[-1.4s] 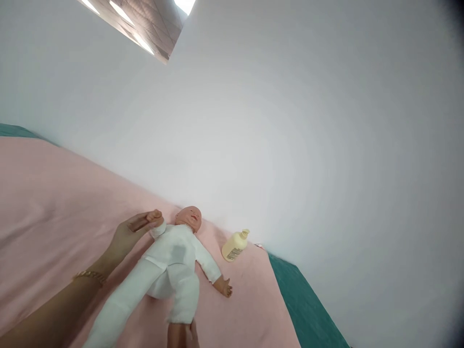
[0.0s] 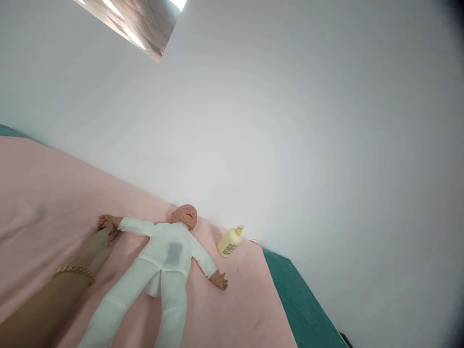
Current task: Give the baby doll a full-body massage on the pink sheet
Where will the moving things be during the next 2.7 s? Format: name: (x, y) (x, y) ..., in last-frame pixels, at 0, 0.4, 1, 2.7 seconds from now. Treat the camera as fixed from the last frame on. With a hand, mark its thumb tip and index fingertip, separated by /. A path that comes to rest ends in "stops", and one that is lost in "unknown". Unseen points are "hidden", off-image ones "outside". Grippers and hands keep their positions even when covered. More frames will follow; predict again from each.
right hand: (178, 205)/(181, 205) (177, 202)/(181, 202) (179, 246)/(191, 236) (182, 208)/(190, 201)

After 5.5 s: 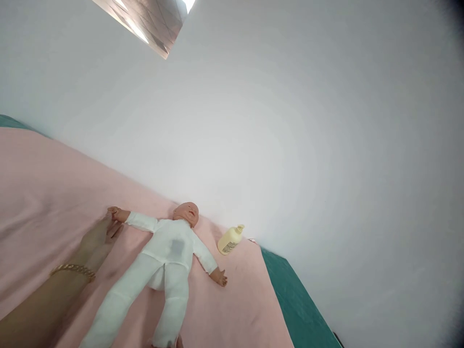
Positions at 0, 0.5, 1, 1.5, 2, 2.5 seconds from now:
right hand: (184, 206)/(186, 202) (185, 204)/(183, 205) (183, 233)/(195, 226) (182, 284)/(197, 269) (180, 204)/(182, 203) (178, 208)/(182, 209)

